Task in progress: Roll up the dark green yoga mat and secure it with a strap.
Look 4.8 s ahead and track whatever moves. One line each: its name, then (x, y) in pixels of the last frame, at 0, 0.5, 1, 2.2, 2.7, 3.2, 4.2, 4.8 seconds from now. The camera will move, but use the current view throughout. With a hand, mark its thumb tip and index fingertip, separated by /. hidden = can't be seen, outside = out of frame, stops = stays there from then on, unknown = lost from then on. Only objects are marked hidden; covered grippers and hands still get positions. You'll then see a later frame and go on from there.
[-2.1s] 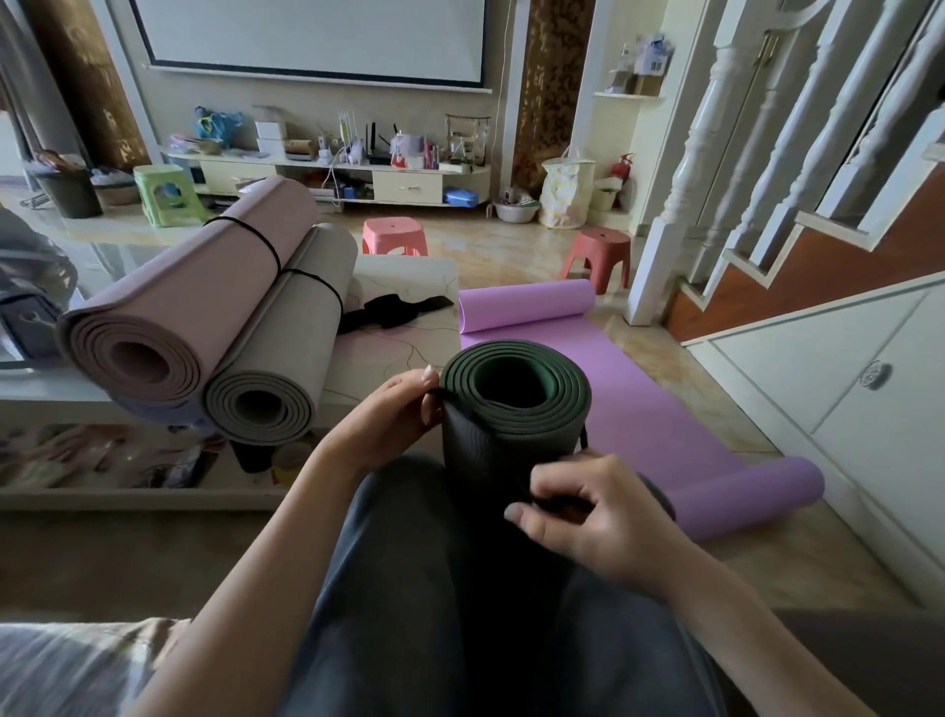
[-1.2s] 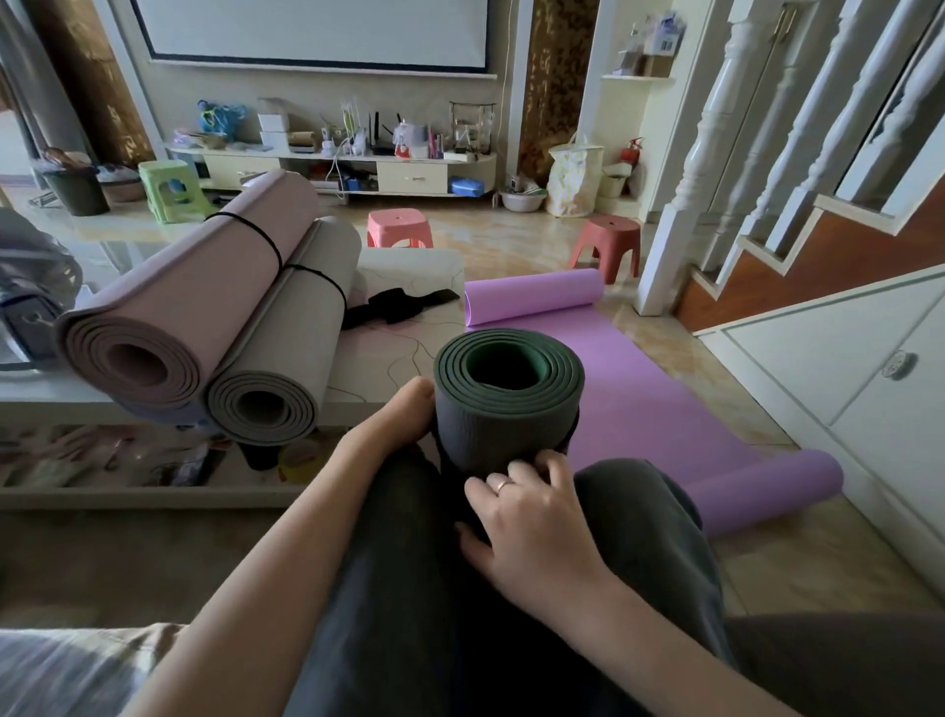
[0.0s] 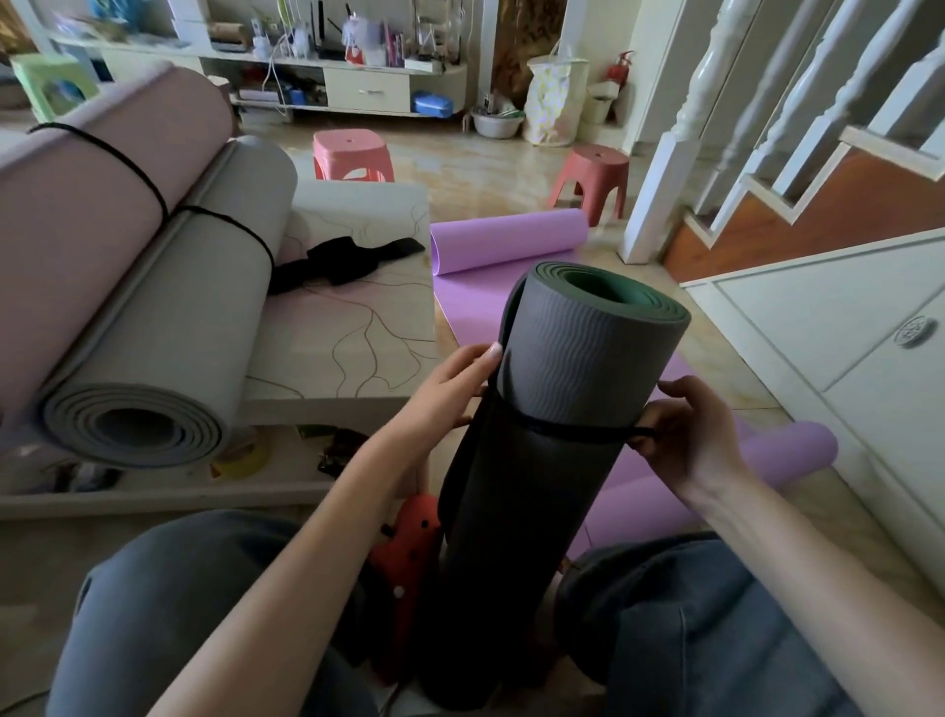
rolled dark green yoga mat: (539, 473) (531, 482) (537, 504) (489, 502) (477, 488) (483, 489) (487, 477) (527, 515)
thin black elastic band: (561, 430) (546, 475) (546, 475) (492, 496) (479, 479) (481, 510) (480, 532) (496, 592)
left hand: (496, 350)/(512, 353) (483, 318)/(484, 330) (474, 332)/(472, 357) (433, 434)/(441, 449) (410, 423)/(413, 432) (407, 443)/(410, 454) (440, 460)/(448, 471) (482, 395)/(501, 381)
right hand: (656, 388)/(641, 426) (635, 335)/(613, 332) (493, 329)/(513, 334) (556, 424)/(542, 438) (555, 423)/(553, 442) (547, 483)/(557, 504) (535, 465)/(533, 476) (671, 251)/(608, 260)

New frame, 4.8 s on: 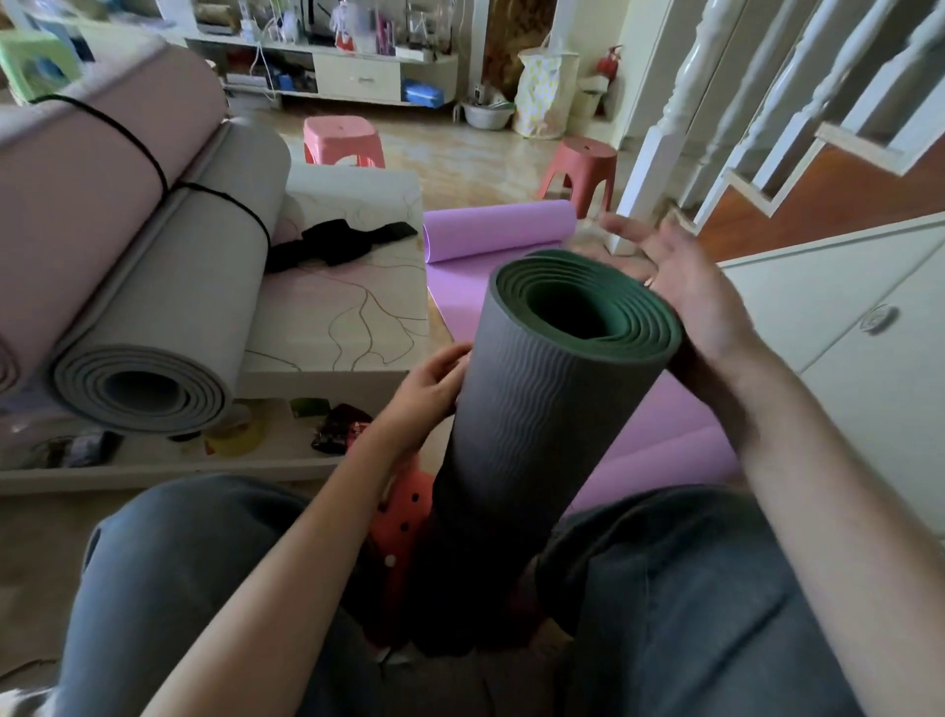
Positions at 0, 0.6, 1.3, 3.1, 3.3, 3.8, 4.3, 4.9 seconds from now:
rolled dark green yoga mat: (517, 466) (494, 480) (495, 449) (496, 453) (496, 444) (496, 441) (452, 408) (416, 286)
thin black elastic band: (487, 540) hidden hidden (476, 536) (479, 529) (465, 494) (452, 460) (419, 244)
left hand: (475, 361)/(493, 348) (461, 306)/(482, 326) (450, 431)/(458, 445) (429, 493)/(436, 512) (432, 491)/(444, 509) (471, 563)/(429, 444) (458, 450)/(420, 407) (368, 210)/(385, 249)
right hand: (648, 220)/(592, 229) (472, 272)/(480, 271) (601, 321)/(587, 312) (538, 507)/(529, 512) (539, 476)/(510, 482) (485, 556)/(530, 460) (460, 485)/(503, 406) (413, 392)/(460, 311)

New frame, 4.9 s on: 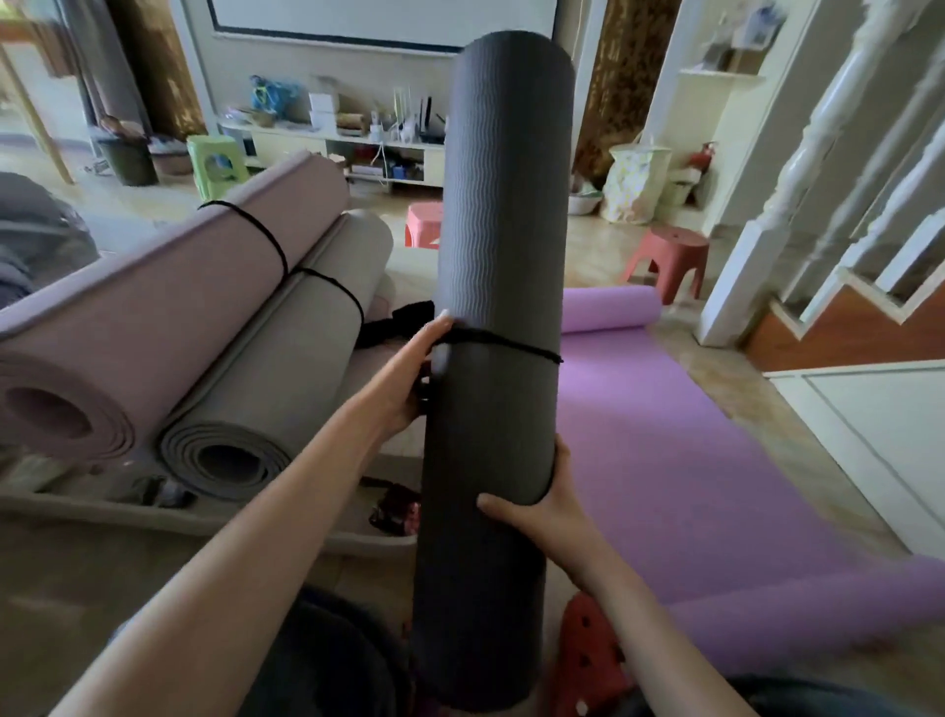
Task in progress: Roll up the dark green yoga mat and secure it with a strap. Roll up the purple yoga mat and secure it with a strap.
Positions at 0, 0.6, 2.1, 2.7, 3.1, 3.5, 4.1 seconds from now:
rolled dark green yoga mat: (493, 392) (506, 363) (387, 359) (400, 351) stops
thin black elastic band: (499, 340) (508, 286) (413, 272) stops
wide black strap bundle: (402, 322) (428, 321) (473, 336) (471, 374) (484, 374) (477, 377) (477, 377)
purple yoga mat: (672, 444) (672, 444) (672, 444) (672, 444) (672, 444) (672, 444) (651, 469)
left hand: (455, 312)/(467, 346) (425, 340)/(400, 298) (461, 318)/(443, 317) (455, 333)/(446, 341) (470, 378)/(464, 374) (591, 435)/(589, 436) (702, 659)/(687, 570)
right hand: (477, 507)/(535, 416) (515, 350)/(511, 382) (483, 339)/(484, 341) (530, 404)/(498, 404) (608, 449)/(565, 469) (724, 512)/(676, 496) (703, 631)/(696, 598)

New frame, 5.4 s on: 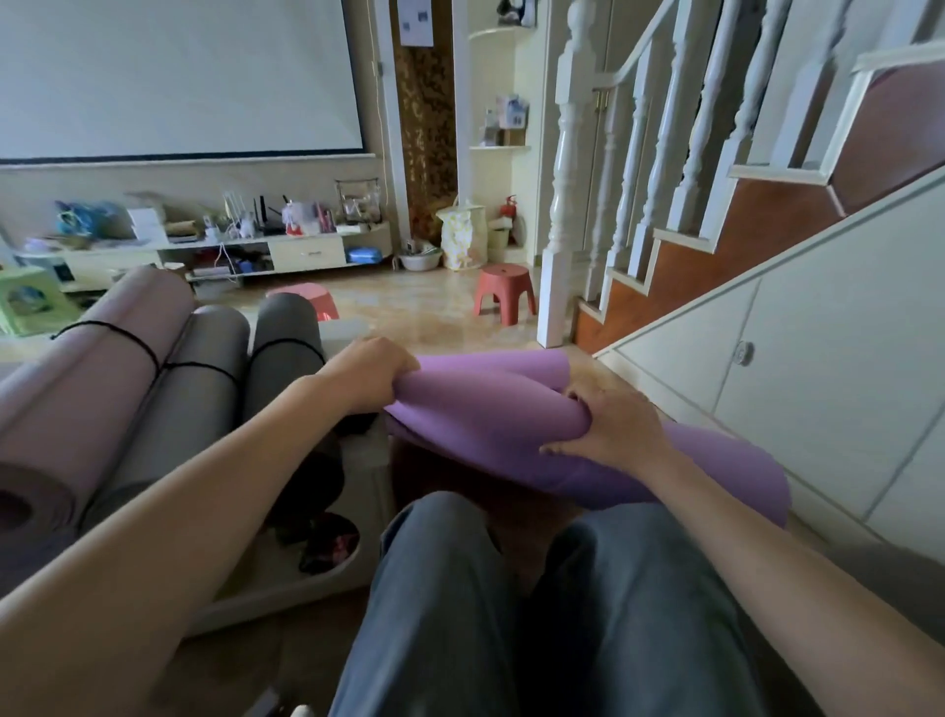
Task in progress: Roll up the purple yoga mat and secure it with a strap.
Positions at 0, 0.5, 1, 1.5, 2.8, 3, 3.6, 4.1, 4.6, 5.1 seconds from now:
purple yoga mat: (524, 421) (531, 428) (509, 458) (507, 490) (513, 503) (509, 497) (514, 503) (514, 498) stops
left hand: (379, 386)/(396, 387) (525, 478)/(477, 415) (521, 527)/(449, 510) (506, 610)/(472, 545) (515, 621)/(480, 581) (512, 625)/(471, 585) (488, 538)/(472, 557) (527, 609)/(488, 573) (496, 600)/(485, 552) (486, 587)/(498, 555)
right hand: (519, 456)/(543, 413) (519, 474)/(555, 454) (586, 486)/(615, 531) (579, 537)/(592, 548) (688, 545)/(724, 588) (689, 566)/(702, 580) (671, 540)/(690, 571) (667, 546)/(677, 576) (631, 535)/(665, 573) (642, 541)/(650, 560)

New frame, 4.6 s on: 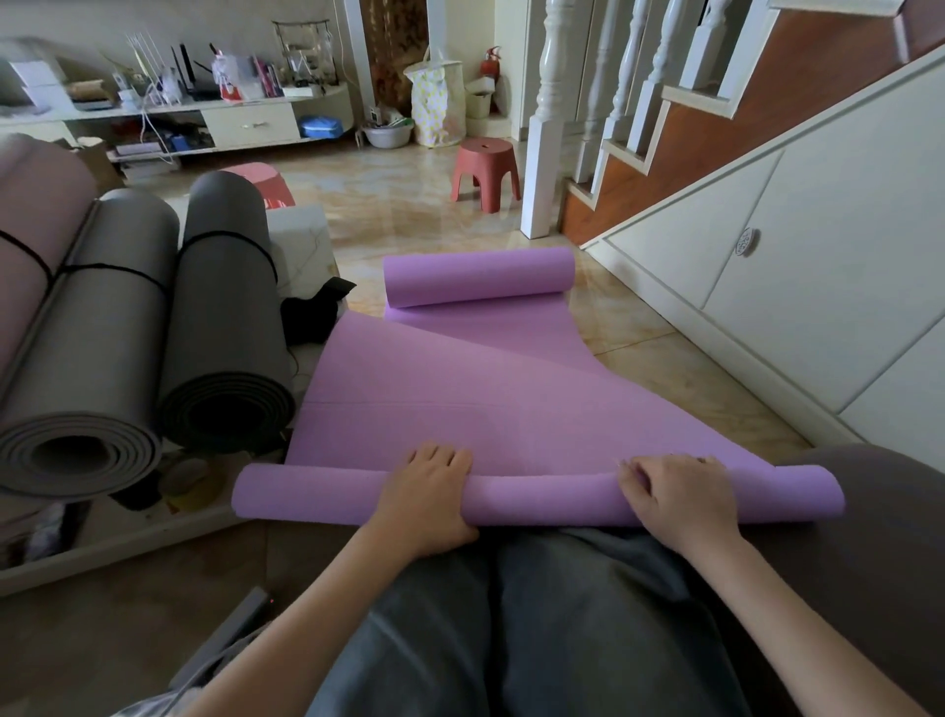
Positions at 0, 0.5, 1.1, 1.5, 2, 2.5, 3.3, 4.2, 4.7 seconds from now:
purple yoga mat: (495, 407) (494, 401) (496, 391) (494, 387) (487, 386) (514, 428) (511, 415) (503, 397) (499, 389)
left hand: (471, 523)/(459, 474) (461, 509)/(475, 475) (472, 484)/(491, 446) (483, 485)/(495, 454) (472, 476)/(478, 447) (470, 593)/(471, 553) (498, 539)/(514, 487) (497, 510)/(520, 467) (502, 470)/(527, 425)
right hand: (618, 455)/(651, 491) (630, 461)/(635, 477) (589, 443)/(603, 470) (631, 509)/(603, 443) (623, 496)/(602, 461) (659, 573)/(626, 500) (659, 532)/(629, 476) (569, 495)/(561, 433) (586, 486)/(567, 428)

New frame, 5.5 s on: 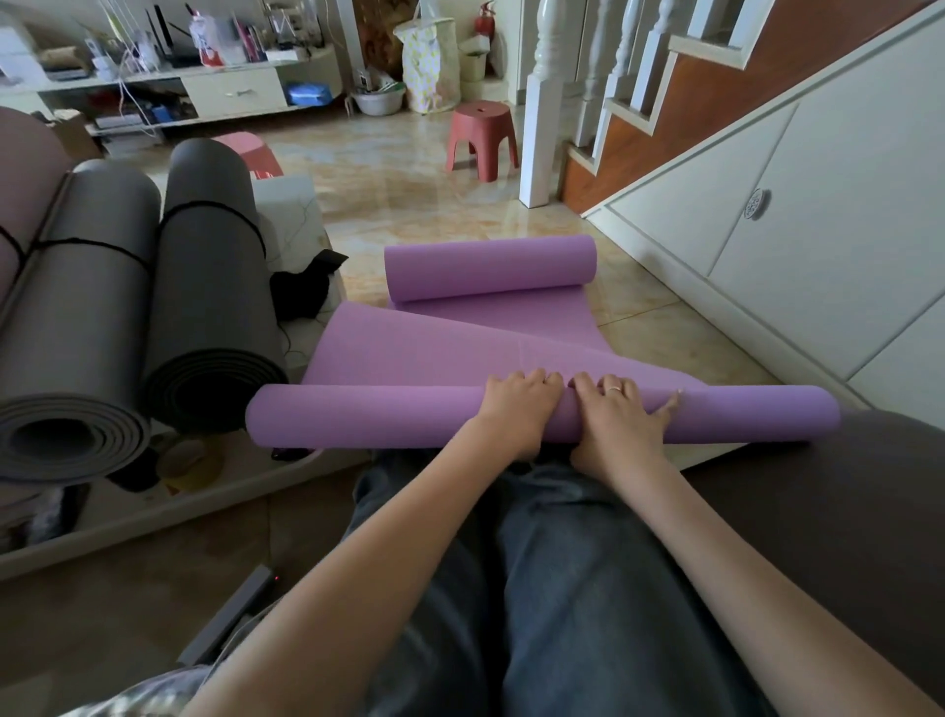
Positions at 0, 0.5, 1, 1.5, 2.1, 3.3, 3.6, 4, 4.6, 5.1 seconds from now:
purple yoga mat: (505, 352) (503, 346) (500, 363) (526, 415) (516, 394) (513, 368) (508, 359) (510, 356) (520, 368) (533, 400)
left hand: (528, 433)/(551, 374) (481, 410)/(509, 360) (500, 463)/(515, 398) (497, 566)/(512, 503) (547, 495)/(518, 438) (504, 470)/(519, 399) (507, 456)/(514, 385) (501, 440)/(521, 380) (509, 476)/(523, 423) (523, 522)/(525, 457)
right hand: (580, 435)/(574, 380) (594, 427)/(575, 374) (619, 470)/(589, 407) (634, 556)/(577, 444) (555, 448)/(550, 416) (579, 417)/(587, 412) (572, 395)/(588, 405) (563, 436)/(577, 387) (563, 481)/(578, 408) (577, 530)/(584, 477)

